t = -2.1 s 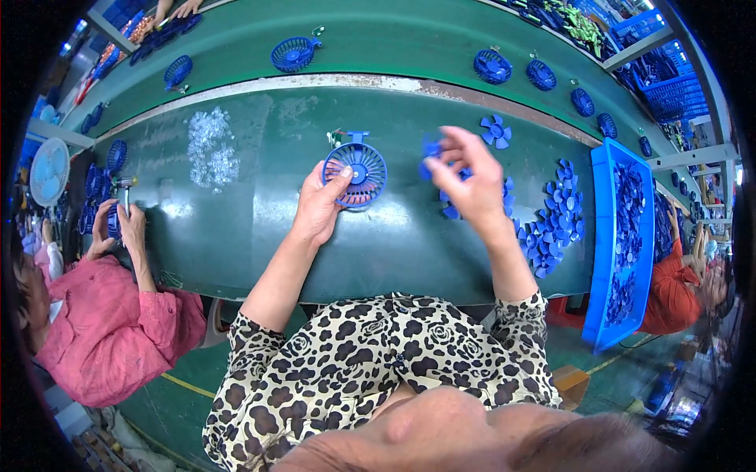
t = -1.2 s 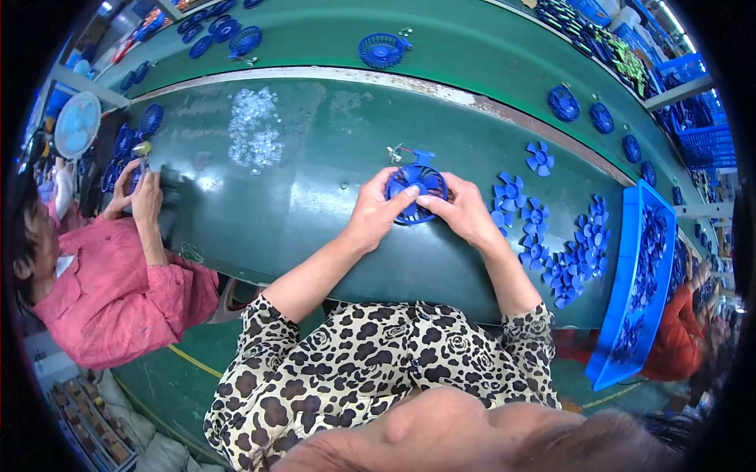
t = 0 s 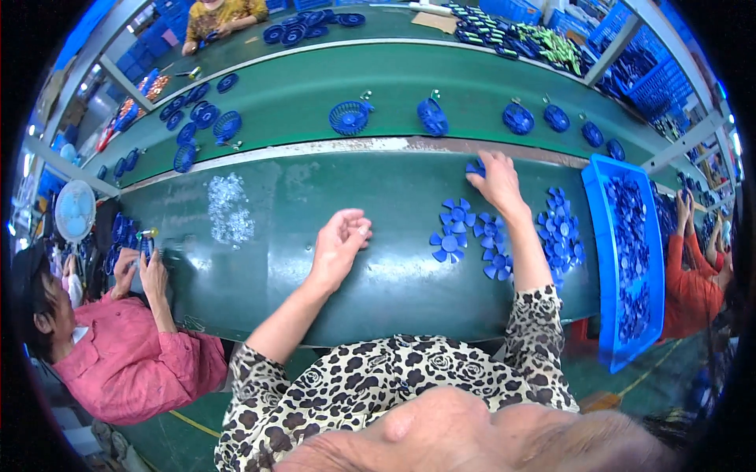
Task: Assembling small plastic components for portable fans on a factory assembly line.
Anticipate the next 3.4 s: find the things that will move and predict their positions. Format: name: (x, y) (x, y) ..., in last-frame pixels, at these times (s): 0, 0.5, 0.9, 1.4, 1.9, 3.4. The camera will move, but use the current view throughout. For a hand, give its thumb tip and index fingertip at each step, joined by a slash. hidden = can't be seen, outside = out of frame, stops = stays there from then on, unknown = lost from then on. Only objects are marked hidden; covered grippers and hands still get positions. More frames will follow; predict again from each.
blue fan housing: (348, 117) (357, 125) (328, 213) (324, 233) (326, 217) (324, 245)
blue fan blade: (477, 169) (476, 183) (475, 197) (348, 285) (358, 263) (309, 284)
left hand: (363, 223)/(361, 213) (336, 126)/(337, 125) (324, 209)/(335, 206) (328, 234)/(323, 227) (330, 219)/(324, 212) (316, 239)/(325, 232)
right hand: (473, 177)/(482, 154) (478, 186)/(485, 180) (491, 188)/(489, 186) (374, 292)/(368, 270) (377, 273)/(373, 253) (334, 287)/(334, 263)

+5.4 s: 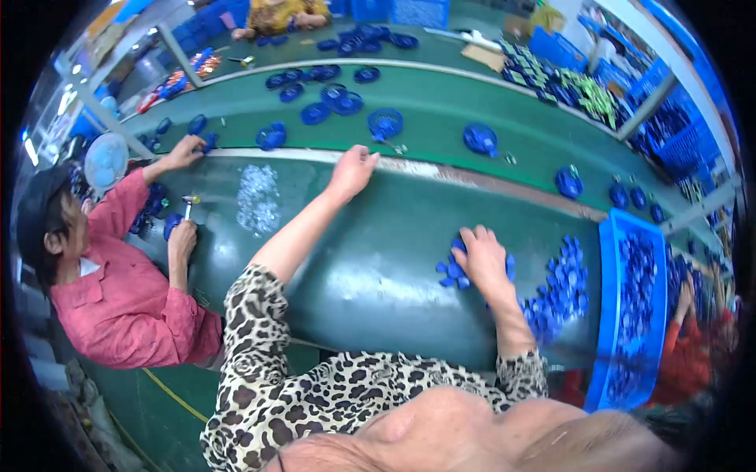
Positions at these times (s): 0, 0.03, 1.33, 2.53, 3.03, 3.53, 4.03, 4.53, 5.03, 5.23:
blue fan housing: (385, 123) (385, 123) (365, 222) (435, 170) (437, 155) stops
blue fan housing: (272, 137) (272, 137) (272, 137) (272, 137) (272, 137) (336, 131) (396, 244) (378, 226) (388, 246) (385, 241)
blue fan blade: (463, 248) (463, 248) (410, 257) (435, 170) (437, 155) stops
blue fan blade: hidden hidden hidden (463, 260) (423, 269) (410, 280) (417, 289) (376, 250) (373, 248) (375, 243)
left hand: (379, 156)/(368, 154) (380, 148)/(368, 148) (360, 207)/(374, 214) (375, 218)/(375, 211) (362, 197)/(354, 180) (311, 143)/(313, 142) (365, 247)/(358, 234) (348, 219)/(358, 227) (363, 244)/(365, 234) (355, 248)/(355, 234)
right hand: (459, 246)/(465, 229) (460, 249)/(467, 232) (420, 268)/(425, 251) (457, 200)/(463, 190) (424, 289)/(428, 265) (406, 297)/(410, 272) (413, 303)/(419, 285) (368, 265)/(373, 244) (364, 259)/(365, 239) (365, 259)/(373, 234)

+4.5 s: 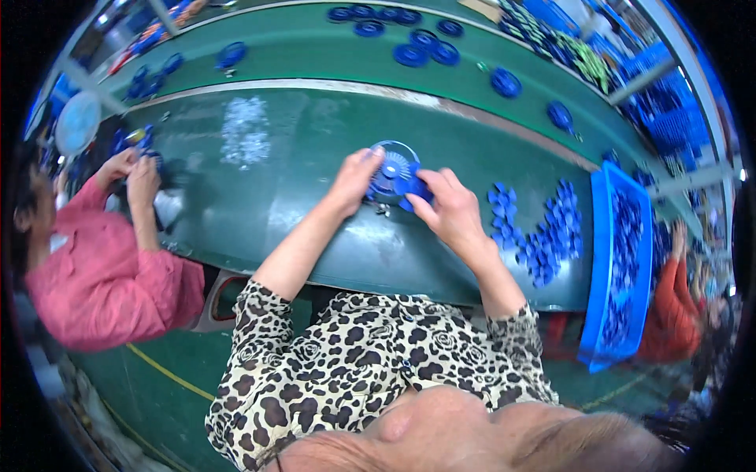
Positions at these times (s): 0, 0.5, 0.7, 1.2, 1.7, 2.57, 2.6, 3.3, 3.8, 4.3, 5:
blue fan housing: (391, 169) (395, 185) (386, 193) (384, 198) (520, 100) stops
blue fan housing: (230, 55) (230, 55) (230, 55) (230, 55) (230, 55) (230, 55) (230, 55) (371, 74) (421, 164) (430, 165) (438, 173)
blue fan blade: (412, 189) (395, 186) (390, 189) (385, 194) (520, 100) stops
blue fan blade: hidden hidden hidden hidden hidden (467, 178) (467, 178) (480, 179) (466, 187) (464, 196) (432, 171)
left hand: (382, 152)/(391, 163) (402, 181)/(401, 171) (394, 184)/(392, 170) (377, 169)/(368, 157) (365, 164)/(368, 161) (275, 52)/(266, 49) (276, 49)/(266, 48) (350, 82)/(355, 83) (410, 164)/(411, 159) (408, 156)/(413, 163) (421, 169)/(422, 166)
right hand: (414, 203)/(422, 180) (404, 198)/(408, 174) (410, 196)/(423, 168) (403, 180)/(409, 180) (452, 224)/(458, 205) (455, 218)/(452, 200) (454, 217)/(452, 199) (475, 206)/(481, 188) (474, 180)/(475, 176) (459, 205)/(468, 191) (430, 184)/(444, 163)

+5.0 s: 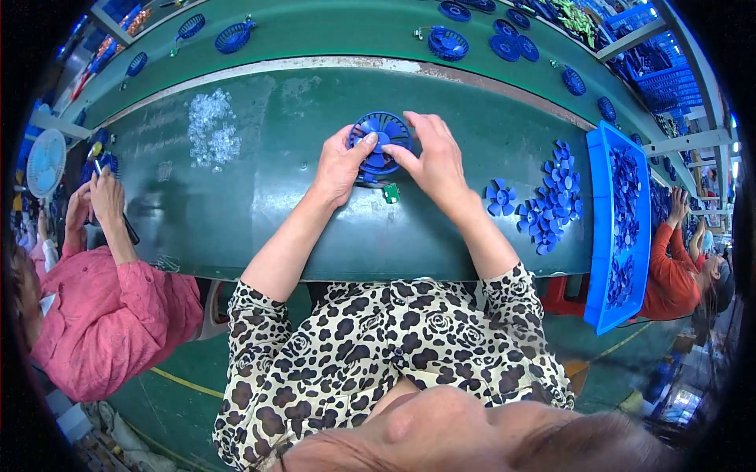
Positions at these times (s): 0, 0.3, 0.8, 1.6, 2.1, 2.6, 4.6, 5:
blue fan housing: (379, 145) (385, 151) (544, 57) stops
blue fan housing: (233, 38) (233, 38) (233, 38) (244, 26) (311, 124) (318, 214) (368, 160) (409, 141)
blue fan blade: (379, 142) (384, 146) (544, 57) stops
blue fan blade: (501, 197) (501, 197) (501, 197) (501, 197) (427, 178) (390, 189) (371, 159) (398, 141)
left hand: (377, 137)/(380, 133) (381, 143)/(375, 132) (355, 131)/(351, 121) (263, 43)/(260, 37) (306, 128)/(314, 121) (343, 164)/(335, 157) (374, 159)/(372, 146) (381, 142)/(385, 137)
right hand: (390, 152)/(403, 126) (385, 156)/(390, 149) (465, 152)/(470, 124) (453, 174)/(457, 156) (426, 190)/(427, 165) (391, 205)/(391, 179) (380, 173)/(383, 148) (391, 158)/(396, 139)

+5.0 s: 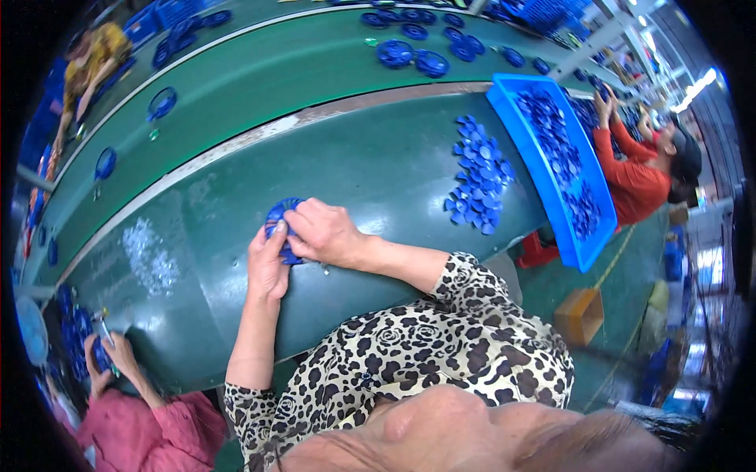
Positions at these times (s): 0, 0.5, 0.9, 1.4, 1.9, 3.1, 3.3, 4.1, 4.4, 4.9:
blue fan housing: (287, 228) (273, 245) (278, 223) (302, 229) (304, 227) (319, 72) stops
blue fan housing: (162, 103) (162, 103) (162, 103) (162, 103) (162, 103) (162, 103) (162, 103) (246, 75) (235, 167) (265, 168)
blue fan housing: (105, 163) (105, 163) (105, 163) (105, 163) (105, 163) (105, 163) (105, 163) (174, 164) (214, 167) (229, 190)
blue fan blade: (287, 224) (277, 236) (307, 225) (299, 229) (301, 226) (319, 72) stops
left hand: (281, 225)/(283, 217) (290, 228)/(284, 200) (221, 229)/(254, 212) (272, 233)/(274, 221) (277, 233)/(268, 217) (262, 238)/(258, 223) (199, 183)/(187, 167) (228, 81)/(234, 72) (214, 188)/(219, 170) (338, 208)/(347, 185)
right hand: (295, 235)/(289, 218) (294, 240)/(291, 222) (288, 249)/(287, 225) (287, 248)/(280, 228) (286, 238)/(287, 221) (288, 212)/(285, 203) (307, 182)/(306, 177) (292, 162)/(292, 159) (298, 166)/(300, 165) (434, 159)/(438, 145)

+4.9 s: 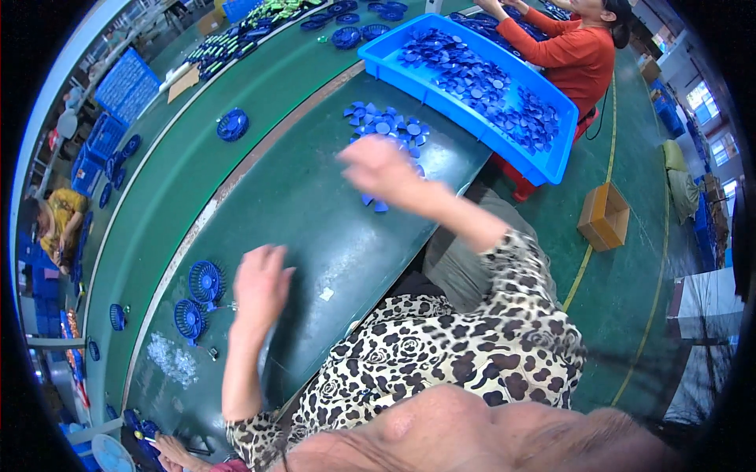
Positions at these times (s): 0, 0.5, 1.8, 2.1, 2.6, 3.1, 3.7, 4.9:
large blue plastic tray: (472, 92) (483, 90) (319, 141) (172, 237) (148, 243) (131, 259) (105, 279) (343, 87)
heap of blue fan blades: (478, 86) (478, 86) (313, 146) (197, 262) (224, 281) (239, 297) (254, 287) (254, 287)
left hand: (287, 275)/(281, 251) (417, 187)/(417, 161) (153, 246)/(181, 227) (172, 407)/(166, 387) (183, 411)/(173, 394) (170, 430)/(158, 411) (151, 448)/(136, 428) (237, 332)/(228, 326)
right hand: (351, 175)/(346, 160) (562, 148)/(568, 151) (462, 111)/(454, 99) (240, 92)/(238, 85) (210, 81)/(216, 71) (196, 74)/(201, 64) (172, 68)/(177, 60) (461, 92)/(458, 85)

